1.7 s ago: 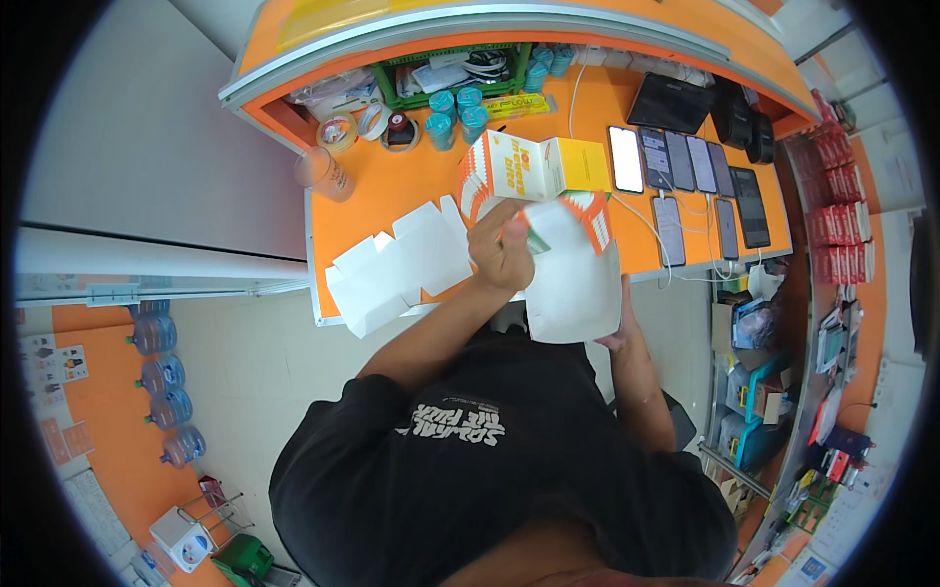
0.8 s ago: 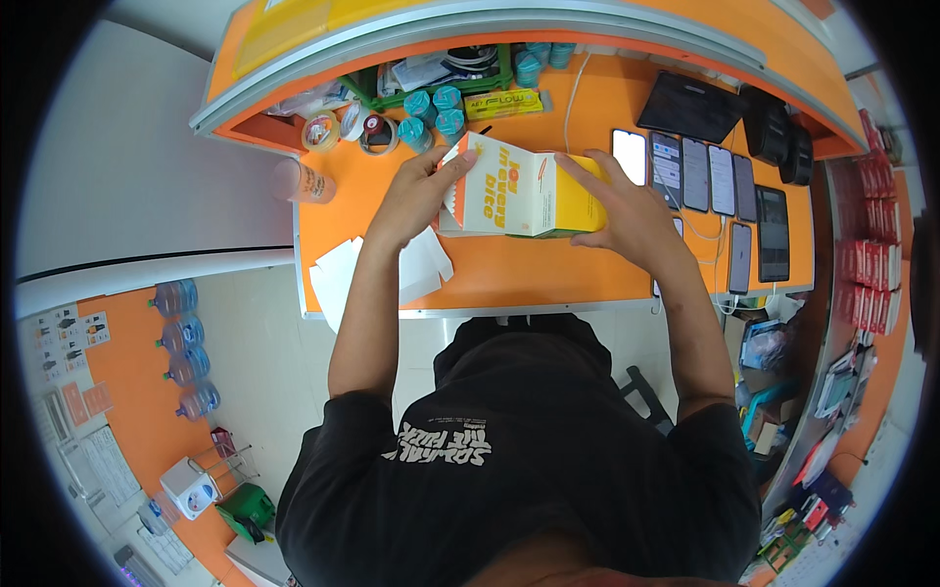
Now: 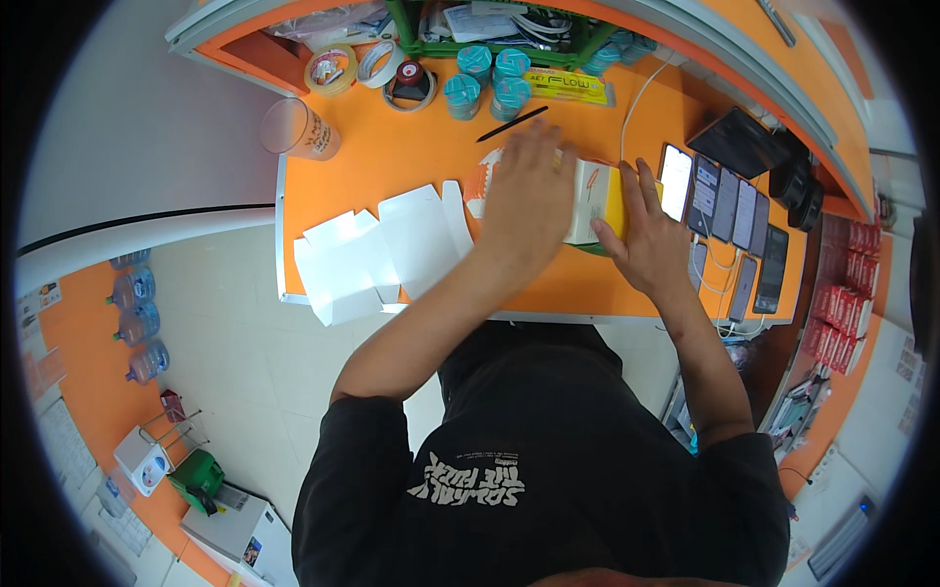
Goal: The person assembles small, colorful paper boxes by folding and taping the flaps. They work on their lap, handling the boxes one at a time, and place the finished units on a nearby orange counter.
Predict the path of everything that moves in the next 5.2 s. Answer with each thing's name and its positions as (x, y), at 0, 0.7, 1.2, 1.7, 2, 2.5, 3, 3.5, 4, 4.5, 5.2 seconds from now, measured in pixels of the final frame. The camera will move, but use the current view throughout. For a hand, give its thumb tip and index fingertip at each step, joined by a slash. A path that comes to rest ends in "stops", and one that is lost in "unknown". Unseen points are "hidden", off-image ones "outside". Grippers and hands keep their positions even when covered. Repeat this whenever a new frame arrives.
folded colorful paper box: (585, 203) (579, 201) (570, 198) (565, 195) (566, 195) (550, 194) (552, 186) (556, 189) (574, 177) stops
stack of folded paper boxes: (585, 247) (587, 247) (547, 170) stops
crumpled white paper scrap: hidden hidden hidden hidden hidden hidden hidden hidden (590, 159) (619, 199) hidden
left hand: (556, 178)/(561, 141) (560, 201)/(574, 164) (565, 208)/(569, 167) (565, 209)/(567, 167) (560, 199)/(559, 159) (347, 80)/(337, 77) (342, 61)/(323, 50) (331, 68)/(316, 62) (588, 172)/(576, 155) (508, 44)/(506, 24) (442, 17)/outside
right hand: (595, 224)/(629, 168) (600, 174)/(614, 166) (590, 181)/(604, 178) (586, 182)/(597, 167) (587, 179)/(598, 168) (588, 178)/(600, 164) (586, 188)/(600, 167) (586, 192)/(600, 170) (586, 199)/(608, 161) (604, 197)/(611, 181) (590, 200)/(613, 209)

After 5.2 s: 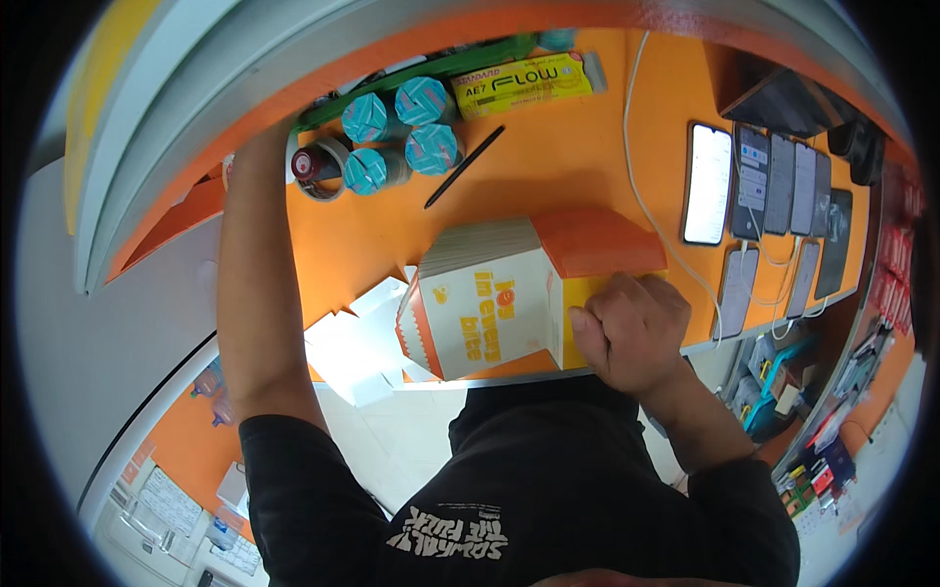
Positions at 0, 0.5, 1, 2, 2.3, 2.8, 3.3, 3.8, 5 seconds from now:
stack of folded paper boxes: (521, 239) (521, 239) (521, 239) (521, 239) (521, 239) (521, 239) (521, 239) (521, 239) (498, 320)
left hand: (327, 52)/(318, 29) (332, 60)/(319, 35) (334, 62)/(316, 37) (460, 32)/(459, 24) (495, 7)/outside (462, 2)/outside (394, 12)/(408, 9) (401, 12)/(411, 1) (507, 292)/(493, 242)
right hand: (567, 309)/(600, 318) (569, 306)/(603, 316) (566, 305)/(603, 316) (559, 298)/(594, 308) (551, 295)/(587, 306) (539, 295)/(569, 290) (529, 306)/(566, 287) (561, 304)/(567, 284) (596, 328)/(612, 262)

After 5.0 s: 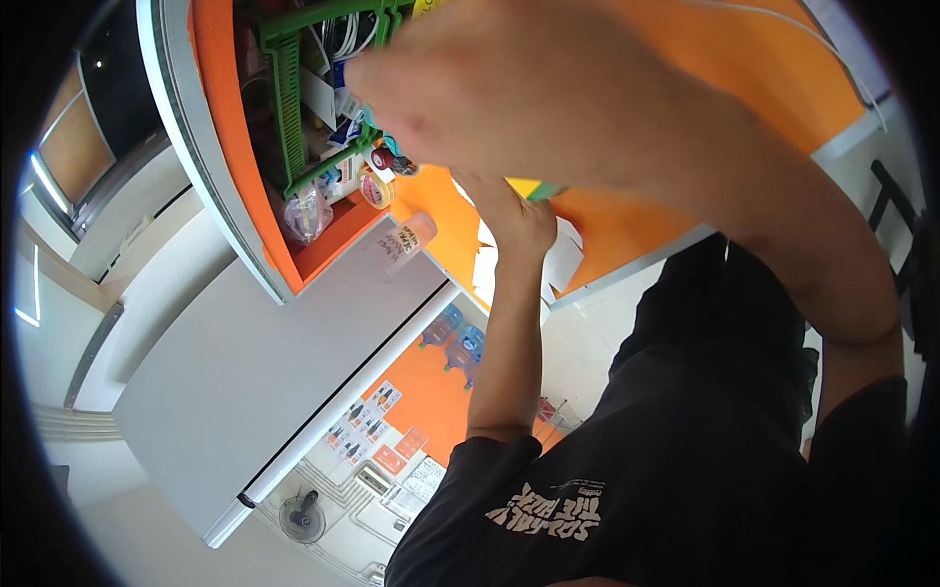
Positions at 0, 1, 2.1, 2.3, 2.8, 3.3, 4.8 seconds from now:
stack of folded paper boxes: (532, 189) (542, 212) stops
crumpled white paper scrap: hidden (744, 392) hidden hidden hidden (780, 319) (488, 372)
white digital timer: hidden (352, 65) (352, 65) (352, 65) (338, 86) (390, 105) (480, 164)
left hand: (533, 160)/(493, 128) (284, 81)/(277, 74) (248, 45)/(240, 65) (250, 54)/(243, 84) (283, 150)/(295, 150) (365, 208)/(368, 188) (410, 370)/(397, 305)
right hand: (418, 141)/(435, 81) (710, 392)/(738, 387) (820, 320)/(817, 356) (810, 323)/(811, 359) (792, 316)/(796, 342) (743, 316)/(766, 312) (467, 349)/(419, 349)

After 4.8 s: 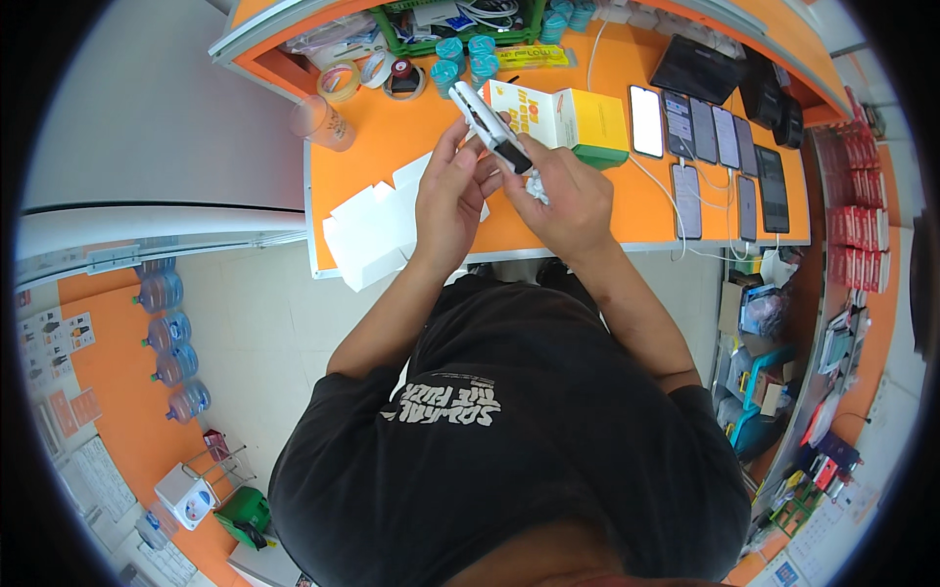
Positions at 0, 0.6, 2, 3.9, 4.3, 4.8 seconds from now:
unfolded paper box blank: (379, 227) (379, 227) (379, 227) (369, 215) (362, 318) (378, 361)
crumpled white paper scrap: (536, 186) (566, 178) hidden hidden (376, 288) (369, 327)
white digital timer: (489, 126) (478, 152) outside hidden hidden hidden
left hand: (473, 148)/(482, 115) (470, 167)/(504, 152) outside (339, 266)/(336, 264) (321, 338)/(326, 332) (333, 375)/(335, 378)
right hand: (507, 174)/(520, 138) (522, 177)/(528, 150) (552, 198)/(533, 217) (387, 240)/(402, 249) (363, 312)/(371, 302) (357, 355)/(357, 347)

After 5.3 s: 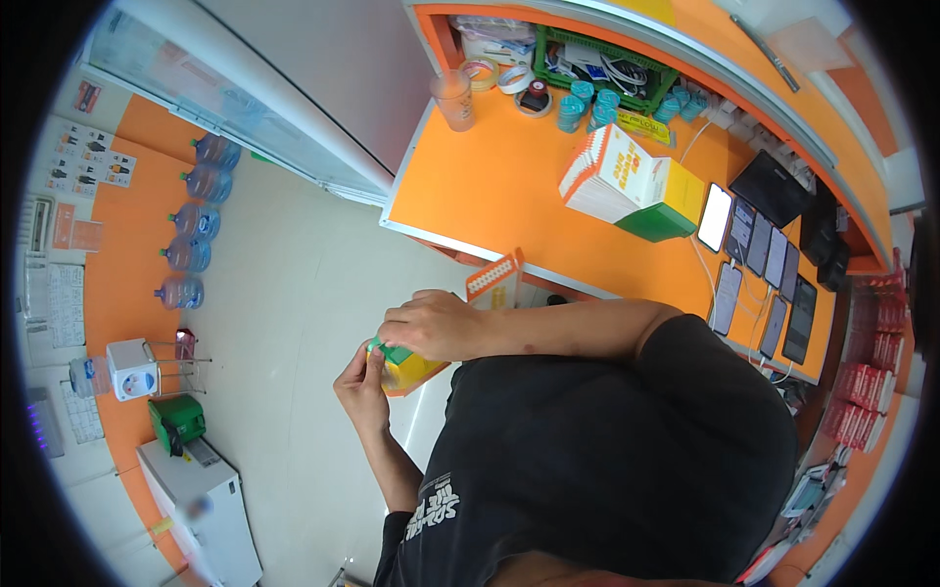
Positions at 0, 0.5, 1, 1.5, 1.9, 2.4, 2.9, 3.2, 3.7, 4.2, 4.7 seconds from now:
unfolded paper box blank: (414, 364) (289, 377) (230, 358) (167, 346) (136, 379) (148, 389) (159, 390) (167, 386) (180, 367) (256, 367) (373, 354)
crumpled white paper scrap: (370, 319) (272, 334) (218, 342) (161, 345) (149, 365) (149, 367) (153, 361) (162, 362) hidden hidden hidden
left hand: (374, 348)/(376, 338) (258, 384)/(266, 373) (211, 367)/(214, 358) (159, 365)/(163, 362) (146, 382)/(148, 382) (155, 381)/(153, 380) (158, 377)/(157, 378) (162, 376)/(162, 380) (177, 373)/(180, 374) (258, 361)/(261, 363) (356, 359)/(361, 364)
right hand: (395, 342)/(395, 339) (266, 381)/(269, 375) (214, 358)/(213, 352) (160, 357)/(158, 350) (151, 371)/(146, 369) (148, 377)/(149, 376) (153, 371)/(155, 373) (161, 372)/(161, 376) (174, 334)/(182, 336) (253, 257)/(262, 257) (310, 177)/(318, 170)

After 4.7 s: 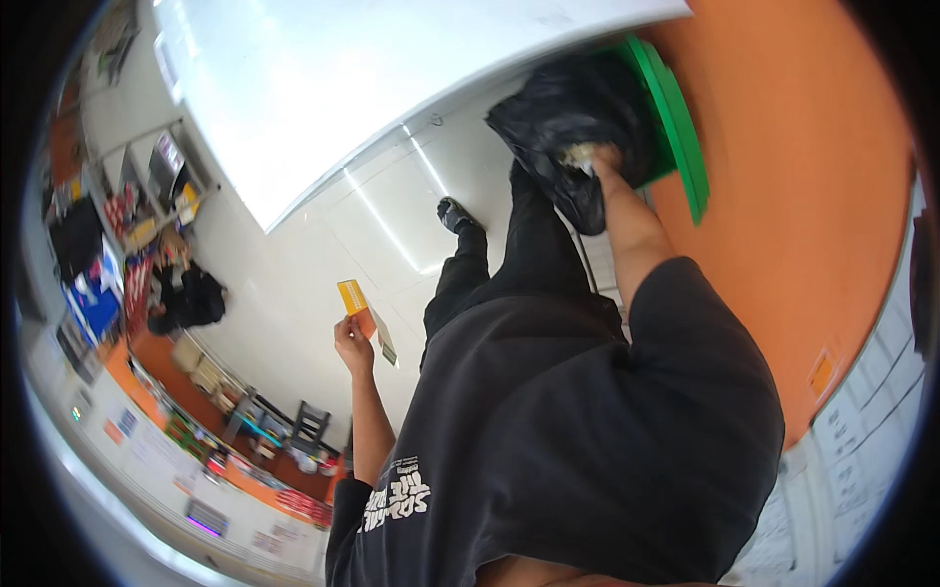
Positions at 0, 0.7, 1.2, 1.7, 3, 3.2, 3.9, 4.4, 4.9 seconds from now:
unfolded paper box blank: (363, 316) (382, 464) (375, 482) (342, 523) (359, 540) (361, 540) (371, 564) (378, 567) (382, 573)
left hand: (353, 312)/(350, 309) (378, 463)/(375, 459) (376, 485)/(372, 482) (369, 526)/(363, 525) (350, 534)/(350, 530) (355, 536)/(356, 532) (366, 557)/(367, 555) (370, 564)/(371, 562) (374, 569)/(375, 570)
right hand: (586, 141)/(594, 146) (641, 280)/(650, 271) (547, 362)/(554, 351) (337, 520)/(336, 507) (344, 533)/(343, 536) (347, 536)/(347, 537) (356, 567)/(358, 567) (366, 568)/(367, 568) (370, 575)/(371, 574)

